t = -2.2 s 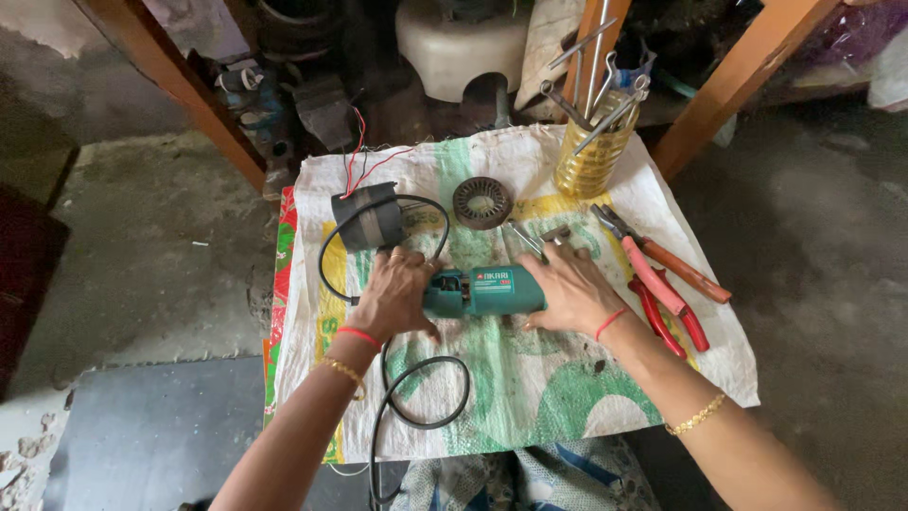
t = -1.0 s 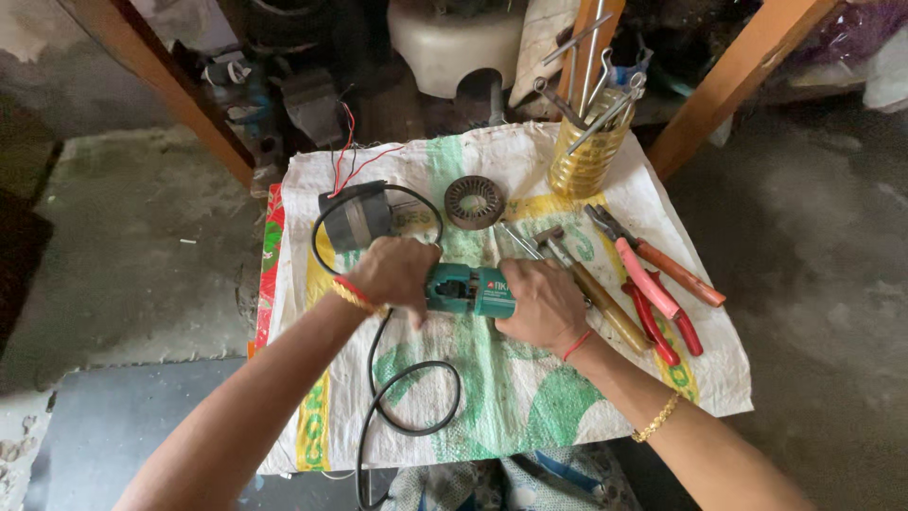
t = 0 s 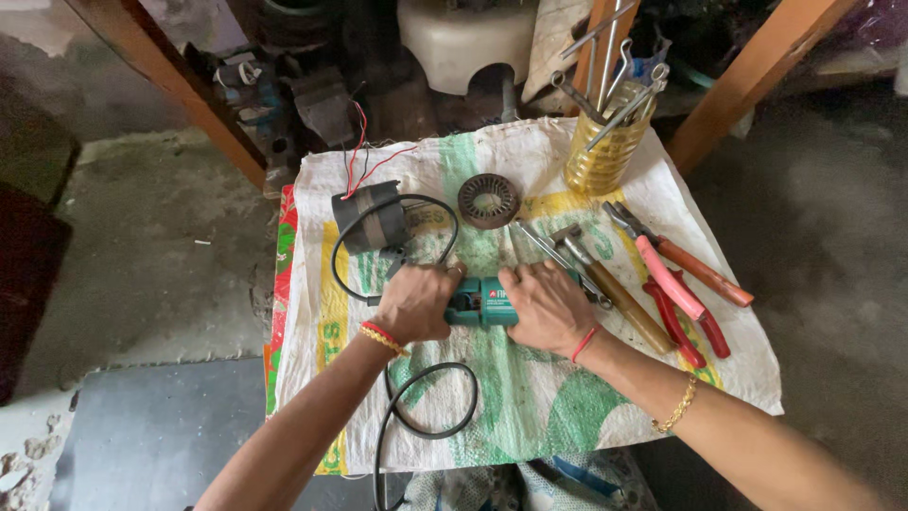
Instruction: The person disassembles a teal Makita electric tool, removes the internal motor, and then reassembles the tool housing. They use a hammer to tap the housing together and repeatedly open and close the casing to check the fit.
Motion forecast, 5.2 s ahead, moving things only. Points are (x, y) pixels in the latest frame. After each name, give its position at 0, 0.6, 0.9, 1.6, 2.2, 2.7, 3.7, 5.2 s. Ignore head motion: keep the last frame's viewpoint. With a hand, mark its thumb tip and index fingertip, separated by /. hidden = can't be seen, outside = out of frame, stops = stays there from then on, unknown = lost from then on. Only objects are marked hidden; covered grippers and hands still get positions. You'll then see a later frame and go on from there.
teal corded power tool: (485, 301) (485, 314) (484, 311) (487, 308) (480, 329) (483, 301) (483, 300) (485, 289)
left hand: (437, 320)/(456, 272) (437, 337)/(453, 284) (431, 331)/(444, 279) (430, 324)/(444, 278) (418, 360)/(423, 311) (446, 335)/(439, 285) (459, 349)/(440, 287) (464, 312)/(430, 278)
right hand: (515, 319)/(509, 276) (531, 345)/(520, 285) (537, 345)/(537, 297) (539, 342)/(543, 303) (523, 369)/(521, 303) (518, 340)/(512, 272) (522, 328)/(517, 280) (521, 310)/(517, 259)

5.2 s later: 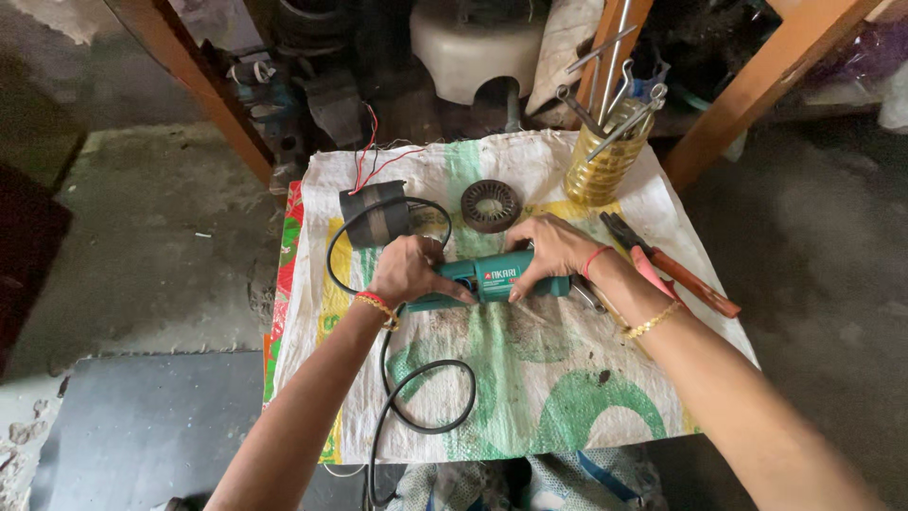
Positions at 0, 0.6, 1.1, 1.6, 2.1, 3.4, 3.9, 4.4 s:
left hand: (465, 300)/(434, 269) (474, 327)/(452, 278) (473, 328)/(457, 270) (470, 319)/(469, 243) (426, 239)/(434, 242) (436, 265)/(430, 261) (381, 267)/(372, 257) (401, 270)/(388, 250)
right hand: (519, 299)/(516, 253) (526, 309)/(528, 274) (515, 324)/(527, 275) (481, 328)/(495, 264) (480, 323)/(494, 269) (480, 321)/(487, 270) (479, 322)/(479, 264) (478, 326)/(485, 273)

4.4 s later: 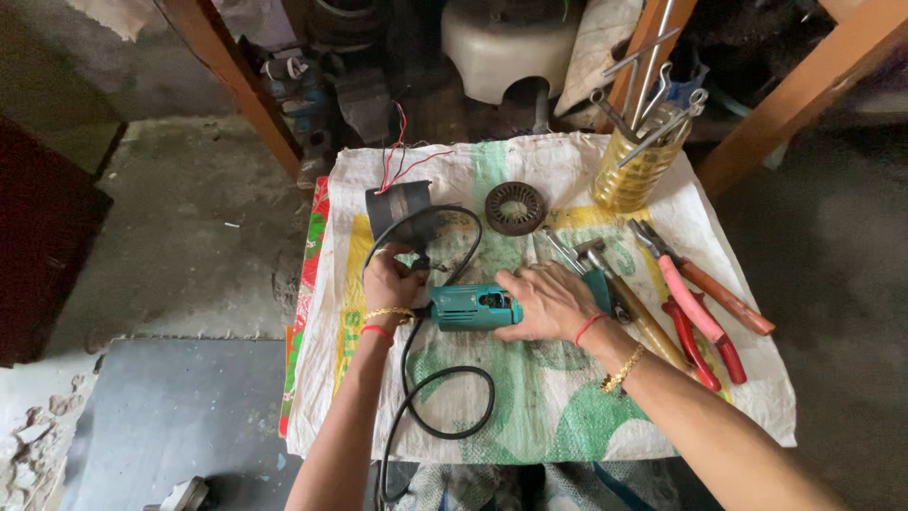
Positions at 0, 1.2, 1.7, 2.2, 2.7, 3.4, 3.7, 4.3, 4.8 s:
small black switch cover: (417, 263) (485, 301) (484, 297) (488, 296) (487, 293) (491, 296) (491, 296) (488, 295) (495, 292)
left hand: (421, 274)/(409, 253) (489, 316)/(472, 283) (494, 314)/(486, 286) (494, 315)/(484, 286) (494, 314)/(487, 285) (478, 335)/(475, 281) (475, 325)/(475, 280) (479, 333)/(465, 281) (482, 331)/(463, 280)
right hand: (498, 336)/(508, 282) (495, 341)/(503, 276) (494, 336)/(504, 271) (497, 337)/(513, 286) (496, 339)/(510, 280) (498, 335)/(505, 287) (498, 332)/(501, 281) (492, 315)/(477, 285) (491, 310)/(482, 282)

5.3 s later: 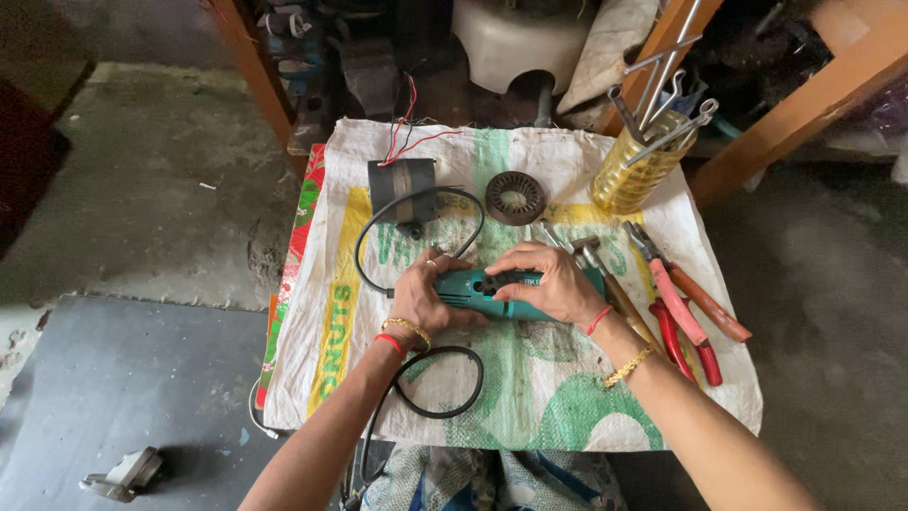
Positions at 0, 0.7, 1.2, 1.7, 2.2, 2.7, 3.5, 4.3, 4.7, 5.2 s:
teal corded power tool: (506, 295) (508, 291) (512, 293) (513, 296) (509, 294) (512, 296) (506, 293) (523, 295) (514, 311) (509, 324)
small black switch cover: (501, 281) (498, 279) (505, 277) (508, 277) (508, 280) (510, 279) (534, 235) stops
left hand: (478, 322)/(465, 268) (480, 318)/(465, 266) (484, 319)/(466, 265) (485, 320)/(466, 266) (484, 319)/(464, 267) (486, 320)/(464, 267) (471, 275)/(451, 262) (504, 289)/(483, 244) (487, 327)/(492, 266) (469, 345)/(473, 279)
right hand: (498, 301)/(493, 273) (496, 305)/(495, 278) (501, 290)/(499, 272) (498, 276)/(496, 269) (496, 274)/(512, 271) (498, 291)/(514, 273) (516, 292)/(532, 267) (539, 320)/(552, 278) (532, 332)/(548, 286) (542, 364)/(553, 296)

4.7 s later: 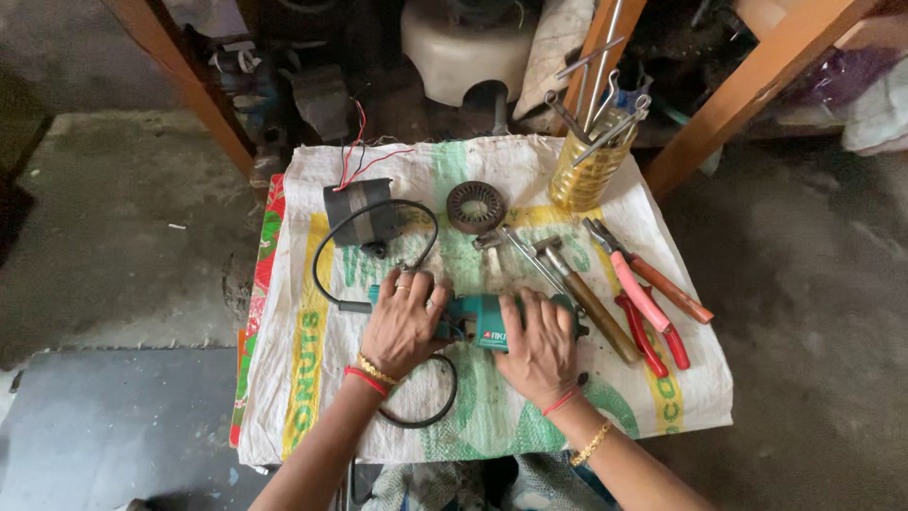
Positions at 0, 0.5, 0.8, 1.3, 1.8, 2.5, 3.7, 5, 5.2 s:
teal corded power tool: (477, 319) (473, 333) (478, 329) (471, 314) (469, 308) (470, 298) (471, 305) (472, 320) (469, 318)
left hand: (454, 338)/(451, 278) (437, 358)/(433, 293) (424, 362)/(417, 303) (441, 355)/(427, 282) (430, 347)/(432, 280) (416, 335)/(421, 285) (425, 355)/(421, 289) (440, 355)/(429, 295) (441, 356)/(427, 294)
right hand: (498, 338)/(506, 292) (510, 369)/(512, 301) (524, 365)/(519, 301) (518, 338)/(507, 290) (512, 340)/(501, 286) (516, 336)/(504, 285) (529, 329)/(504, 288) (491, 347)/(509, 295) (462, 352)/(487, 290)

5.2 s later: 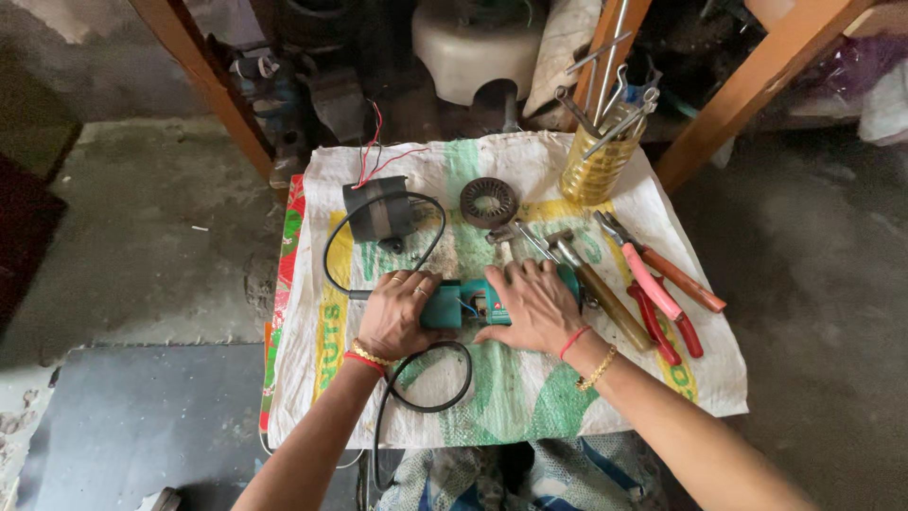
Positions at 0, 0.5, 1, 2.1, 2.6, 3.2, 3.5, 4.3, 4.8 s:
right hand: (476, 334)/(500, 275) (470, 311)/(470, 276) (477, 304)/(478, 295) (481, 329)/(489, 264) (478, 333)/(492, 278) (483, 315)/(491, 270) (496, 320)/(492, 269) (525, 317)/(517, 270) (520, 321)/(516, 271)

